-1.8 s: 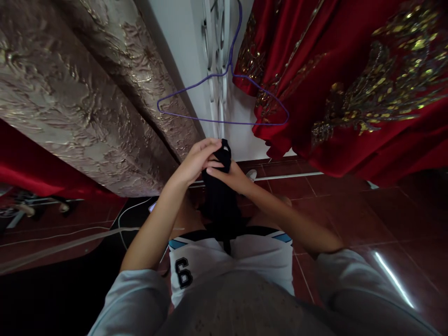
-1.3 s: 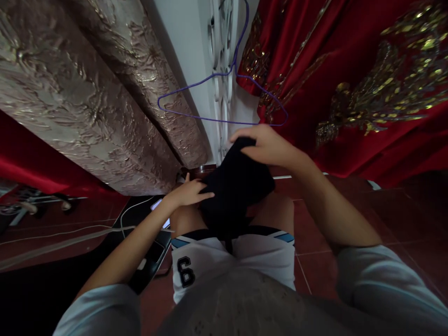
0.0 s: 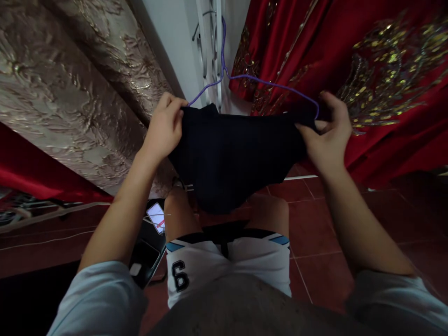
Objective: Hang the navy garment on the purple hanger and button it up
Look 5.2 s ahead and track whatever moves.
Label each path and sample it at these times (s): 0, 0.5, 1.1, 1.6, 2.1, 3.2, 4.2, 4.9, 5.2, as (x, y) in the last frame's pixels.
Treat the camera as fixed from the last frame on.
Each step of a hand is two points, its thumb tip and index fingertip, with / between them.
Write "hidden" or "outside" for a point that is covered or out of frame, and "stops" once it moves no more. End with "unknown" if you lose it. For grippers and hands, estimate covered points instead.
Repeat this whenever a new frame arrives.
navy garment: (231, 157) (238, 154) (231, 151) (233, 143) (177, 201) (227, 159) (223, 142) (220, 140) (220, 140)
purple hanger: (234, 93) (218, 84) (220, 86) (237, 52) (180, 157) (213, 89) (209, 89) stops
left hand: (189, 112)/(190, 109) (179, 109)/(179, 96) (174, 118)/(177, 107) (180, 113)/(187, 98) (180, 170)/(182, 177) (205, 173)/(212, 168) (223, 201)/(221, 196) stops

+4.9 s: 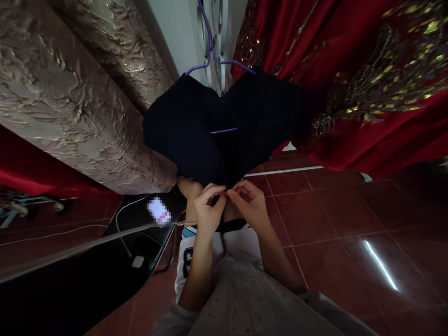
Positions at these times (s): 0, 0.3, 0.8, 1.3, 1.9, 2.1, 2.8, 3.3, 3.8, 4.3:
navy garment: (224, 129) (224, 129) (223, 127) (216, 129) (220, 131) (223, 129) (227, 120) (237, 143) (226, 203) (216, 172)
left hand: (225, 194)/(228, 190) (224, 194)/(228, 191) (226, 192)/(226, 191) (231, 191)/(232, 191) (234, 190)/(234, 190) (224, 164)/(224, 155) unknown
right hand: (228, 192)/(232, 193) (231, 190)/(231, 196) (230, 167)/(228, 171) (233, 106)/(229, 120) (236, 106)/(231, 117) (238, 117)/(236, 130) (210, 149)/(214, 156) (239, 174)/(239, 178) (219, 184)/(215, 174) (222, 119)/(218, 121)

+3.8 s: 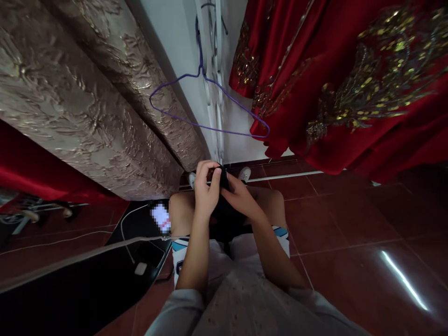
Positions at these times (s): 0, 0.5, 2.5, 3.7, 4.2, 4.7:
navy garment: (225, 207) (217, 177) (226, 149) (191, 176) (218, 151) (223, 149)
purple hanger: (206, 101) (206, 101) (208, 81) (217, 117) (223, 75) (227, 81)
left hand: (217, 171)/(218, 169) (204, 191)/(204, 189) (165, 105)/(166, 115) (184, 137)/(188, 130) (185, 168)/(183, 165) unknown
right hand: (219, 189)/(215, 179) (221, 128)/(218, 130) (321, 75)/(271, 106) (237, 153)/(247, 117) (253, 128)/(265, 76) (234, 165)/(242, 157)

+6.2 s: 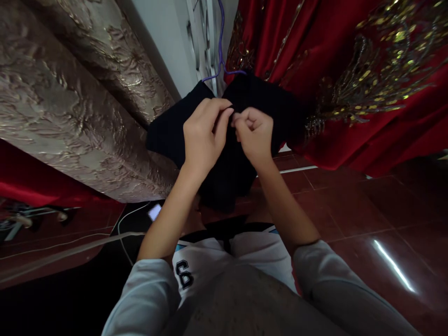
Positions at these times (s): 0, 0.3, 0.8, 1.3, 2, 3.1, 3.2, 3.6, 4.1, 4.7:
navy garment: (225, 154) (216, 128) (230, 162) (233, 191) (212, 166) (226, 151) (225, 152) (241, 135) (184, 195) (218, 141)
purple hanger: (223, 75) (223, 75) (223, 75) (223, 75) (223, 75) (214, 81) (214, 81) (219, 24) (159, 162) (179, 51)
right hand: (229, 115)/(236, 131) (205, 152)/(215, 159) (237, 172)/(240, 173) (230, 157)/(233, 162) (241, 132)/(252, 142) unknown

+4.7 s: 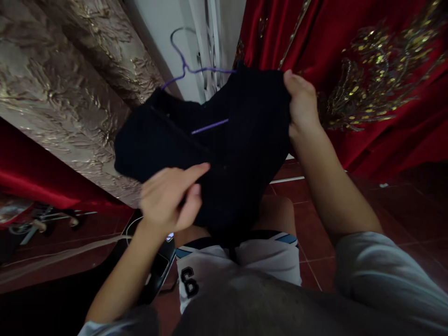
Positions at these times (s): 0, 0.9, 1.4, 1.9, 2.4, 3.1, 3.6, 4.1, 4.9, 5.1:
navy garment: (224, 149) (227, 144) (228, 146) (229, 145) (225, 148) (221, 148) (230, 142) (231, 147) (223, 203) (221, 185)
purple hanger: (193, 78) (212, 100) stops
left hand: (191, 182)/(202, 160) (225, 193)/(227, 194) (226, 196)/(229, 199) (225, 196)/(228, 201) (227, 197)/(226, 196) (232, 170)/(231, 163) (190, 119)/(187, 119) unknown
right hand: (285, 72)/(278, 82) (234, 189)/(232, 198) (237, 189)/(236, 193) (238, 188)/(236, 199) (227, 196)/(225, 204) (224, 127)/(223, 142) (219, 152)/(219, 161) (226, 183)/(224, 191) (222, 176)/(220, 179) (219, 148)/(209, 137)

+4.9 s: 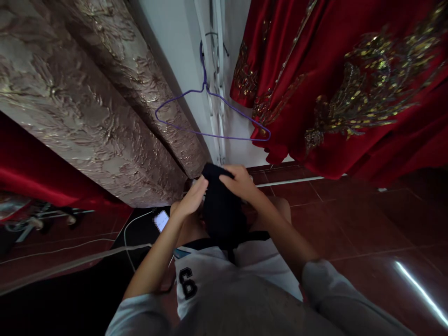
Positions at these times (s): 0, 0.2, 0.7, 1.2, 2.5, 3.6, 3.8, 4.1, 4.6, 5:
navy garment: (223, 203) (221, 186) (219, 168) (226, 163) (228, 157) (195, 227) (213, 159) (224, 156) (227, 155) (227, 157)
purple hanger: (209, 112) (209, 112) (209, 112) (224, 105) (214, 98) (213, 163) (245, 104) (225, 86) (228, 95) (228, 95)
left hand: (210, 180)/(215, 182) (207, 194)/(205, 196) (166, 155)/(166, 161) (178, 134)/(180, 130) (180, 116)/(181, 125) (222, 161)/(223, 143) (163, 153)/(188, 158) (192, 167)/(190, 159) (208, 185)/(199, 176) (208, 196)/(192, 185)
right hand: (222, 177)/(220, 179) (220, 148)/(210, 137) (246, 140)/(254, 148) unknown

